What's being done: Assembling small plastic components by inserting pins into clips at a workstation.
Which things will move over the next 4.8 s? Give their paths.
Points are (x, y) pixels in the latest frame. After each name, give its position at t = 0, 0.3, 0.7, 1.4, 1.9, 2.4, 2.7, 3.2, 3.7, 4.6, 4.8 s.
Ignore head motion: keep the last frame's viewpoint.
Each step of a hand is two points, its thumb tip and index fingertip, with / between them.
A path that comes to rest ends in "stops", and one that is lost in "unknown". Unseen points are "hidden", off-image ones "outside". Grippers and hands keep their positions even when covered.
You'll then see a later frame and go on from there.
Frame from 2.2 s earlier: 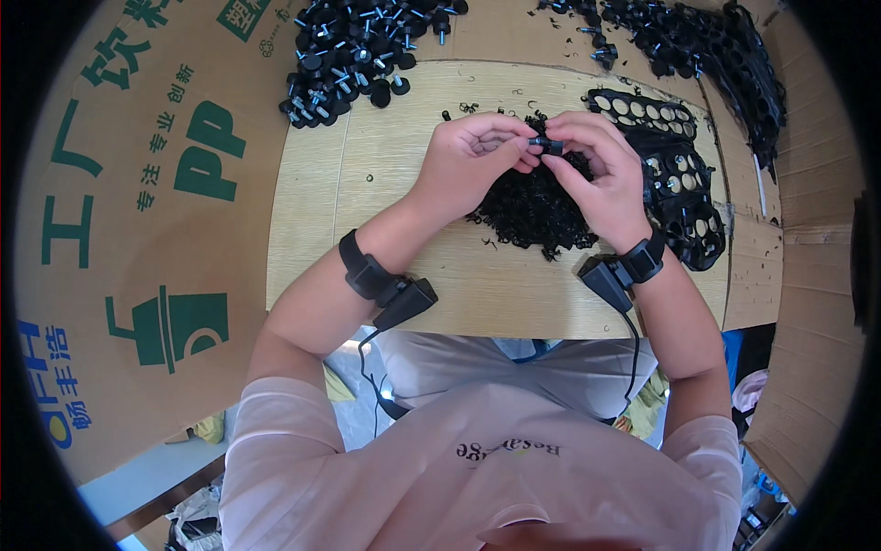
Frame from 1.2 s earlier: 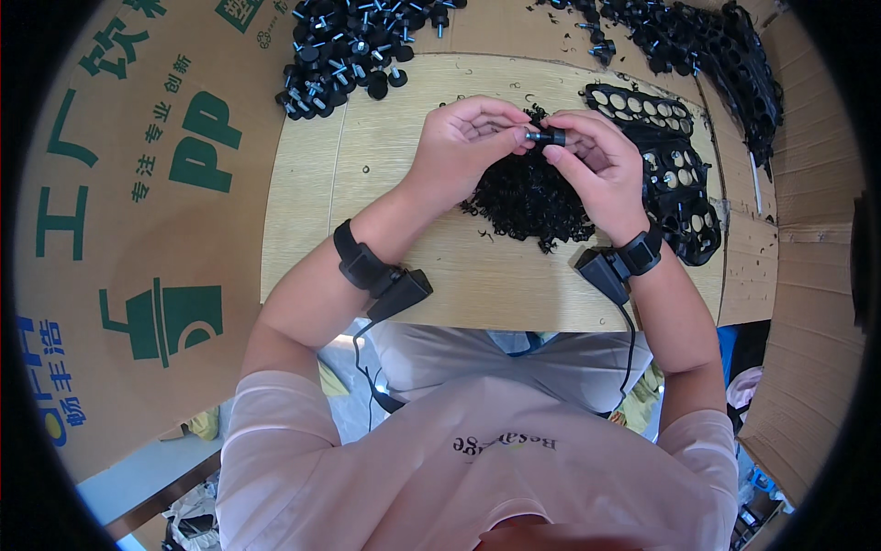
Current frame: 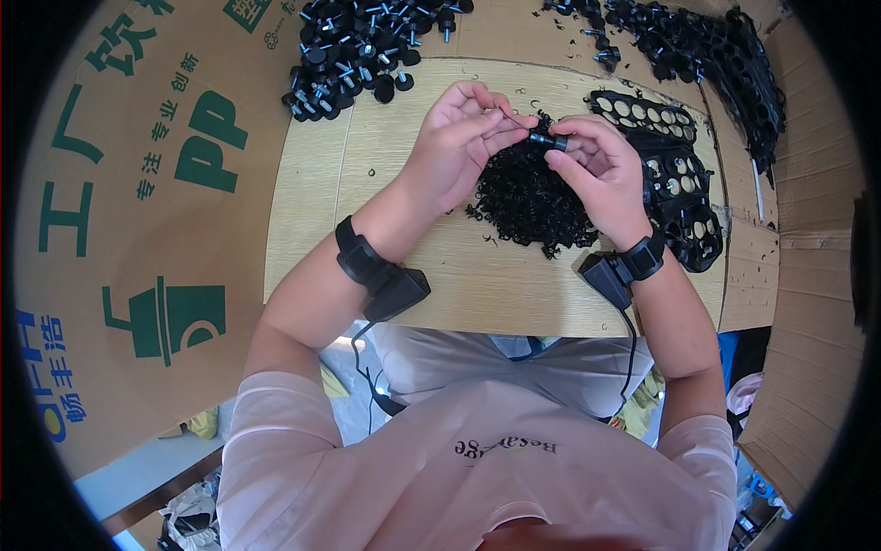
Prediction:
left hand: (498, 112)/(496, 98) (495, 110)/(488, 97) (491, 108)/(486, 93) (525, 135)/(536, 126) (534, 149)/(538, 136) (516, 117)/(525, 119) (496, 98)/(509, 104) (516, 130)/(521, 114) (522, 132)/(533, 125) (527, 149)/(534, 139) (529, 152)/(534, 138)
right hand: (551, 158)/(554, 128) (549, 161)/(551, 132) (545, 166)/(545, 135) (552, 164)/(553, 135) (554, 162)/(554, 142) (551, 157)/(560, 129) (551, 159)/(560, 133) (553, 155)/(562, 129) (553, 163)/(556, 142) (551, 164)/(549, 147) (550, 165)/(551, 147)

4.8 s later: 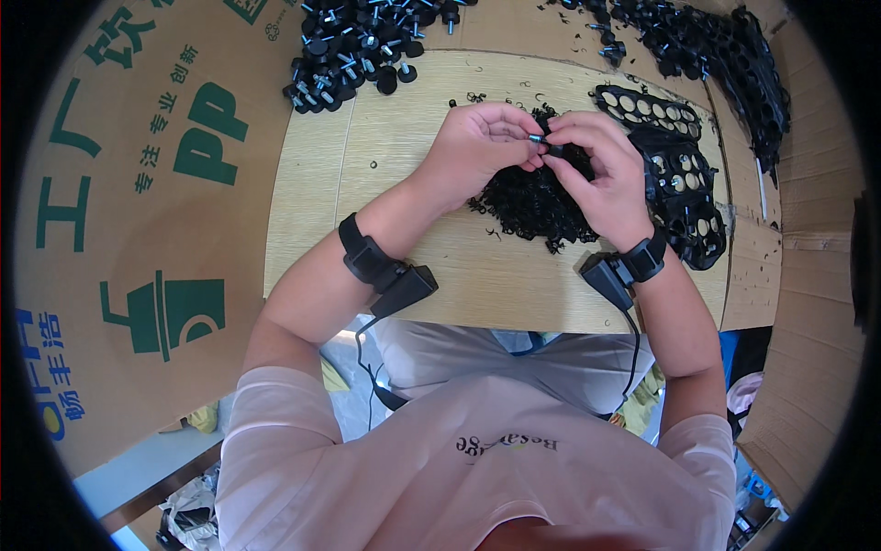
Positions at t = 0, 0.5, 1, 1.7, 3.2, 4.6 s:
left hand: (532, 146)/(538, 131) (540, 153)/(539, 130) (545, 164)/(541, 141) (537, 159)/(537, 143) (539, 152)/(541, 141) (538, 148)/(541, 119)
right hand: (554, 159)/(555, 140) (560, 151)/(560, 125) (563, 153)/(559, 129) (561, 152)/(554, 134) (557, 142)/(549, 134) (560, 152)/(565, 116)

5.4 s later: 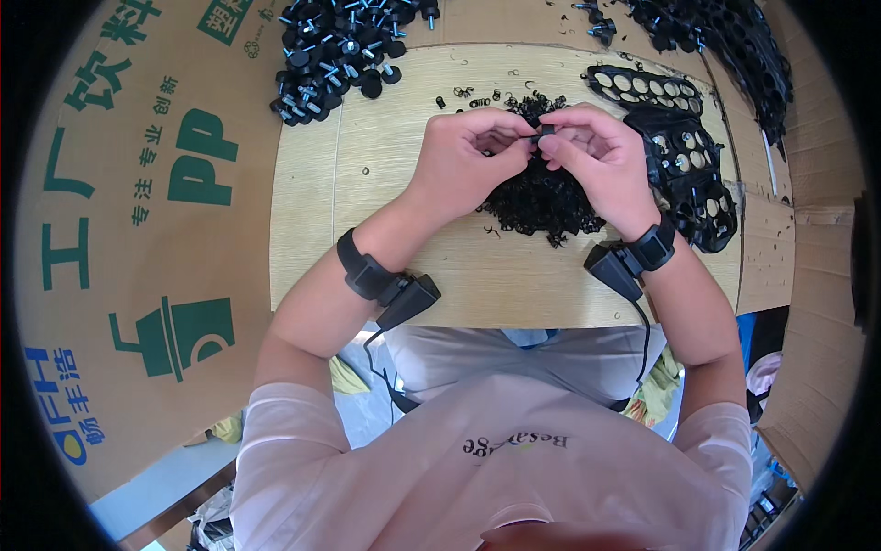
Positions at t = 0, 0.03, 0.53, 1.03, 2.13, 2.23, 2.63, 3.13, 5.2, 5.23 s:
black rubber foot with metal bolt: (542, 135) (543, 135) (535, 141) (542, 127) (550, 121) (550, 126) (544, 123) (541, 126) (442, 97) (451, 86)
left hand: (526, 147)/(531, 133) (525, 146)/(530, 133) (521, 134)/(526, 131) (528, 133)/(532, 118) (537, 145)/(537, 125) (539, 148)/(541, 123) (525, 123)/(533, 115) (519, 118)/(529, 115) (447, 73)/(448, 53) (438, 67)/(441, 48)
right hand: (546, 142)/(544, 120) (545, 142)/(543, 121) (542, 151)/(537, 128) (551, 144)/(551, 120) (563, 124)/(558, 100) (564, 120)/(556, 101) (550, 139)/(544, 103) (541, 147)/(539, 113) (555, 130)/(556, 108) (557, 129)/(557, 106)

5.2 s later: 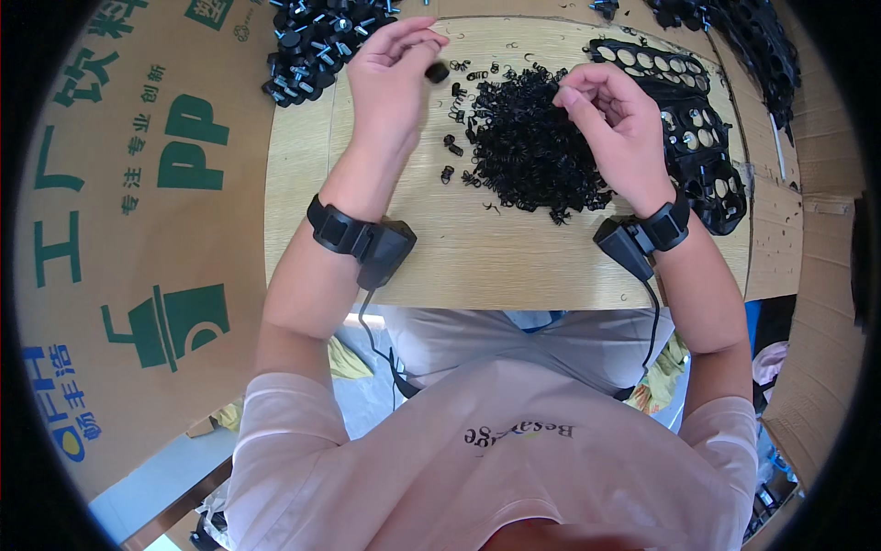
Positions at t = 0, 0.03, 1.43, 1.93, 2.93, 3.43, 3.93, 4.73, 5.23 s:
black rubber foot with metal bolt: (436, 72) (445, 60) (537, 109) (538, 120) (563, 96) (557, 108) (553, 102) (602, 48) (504, 75)
left hand: (440, 47)/(441, 27) (431, 41)/(433, 22) (473, 74)/(461, 50) (529, 133)/(537, 83) (387, 32)/(454, 10) (528, 134)/(543, 83) (468, 68)/(465, 96) (501, 83)/(467, 106) (507, 91)/(497, 117)
right hand: (555, 103)/(555, 80) (557, 101)/(557, 78) (535, 123)/(545, 94) (534, 138)/(542, 103) (555, 109)/(569, 89) (554, 120)/(563, 96) (553, 120)/(556, 91) (611, 52)/(599, 36) (553, 113)/(555, 71)

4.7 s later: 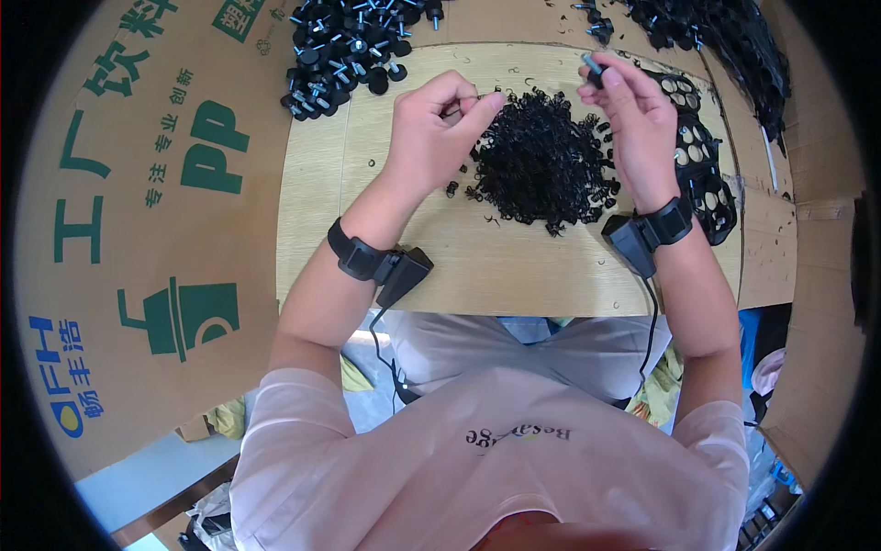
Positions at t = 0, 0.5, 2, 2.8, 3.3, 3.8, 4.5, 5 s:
black rubber foot with metal bolt: (595, 72) (506, 97) hidden hidden hidden hidden hidden hidden
black rubber foot with metal bolt: hidden hidden (668, 125) (673, 106) (534, 110) (546, 134) (533, 119) (521, 106)
left hand: (503, 105)/(471, 126) (508, 112)/(499, 137) (676, 171)/(659, 138) (669, 126)/(662, 89) (529, 117)/(529, 97) (540, 148)/(547, 118) (531, 139)/(534, 102) (524, 127)/(527, 95)
right hand: (603, 75)/(592, 60) (549, 132)/(551, 94) (672, 131)/(666, 119) (690, 118)/(682, 98) (554, 121)/(548, 104) (562, 120)/(552, 124) (566, 130)/(563, 113) (562, 142)/(554, 103)

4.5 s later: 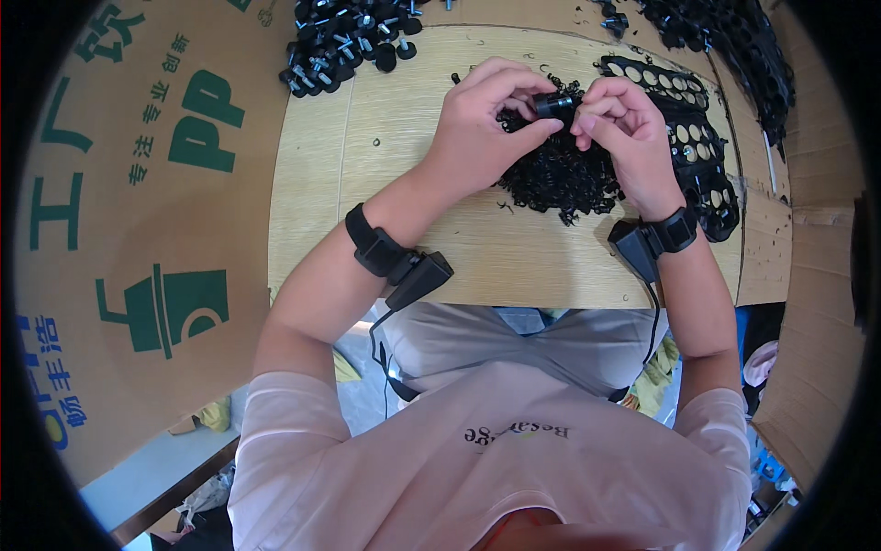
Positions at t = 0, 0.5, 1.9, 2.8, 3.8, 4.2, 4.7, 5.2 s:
black rubber foot with metal bolt: (553, 105) (542, 91) (551, 104) (556, 116) (557, 124) (561, 127) (565, 117) (564, 117)
left hand: (549, 125)/(556, 88) (544, 112)/(549, 80) (535, 91)/(545, 89) (551, 136)/(555, 100) (556, 139)/(568, 111) (557, 143)/(569, 115) (556, 132)/(557, 104) (554, 114)/(551, 107)
right hand: (587, 118)/(584, 102) (583, 131)/(576, 91) (579, 120)/(575, 76) (575, 121)/(561, 109) (580, 128)/(569, 118) (578, 137)/(579, 129) (575, 136)/(571, 119) (569, 126)/(562, 113)

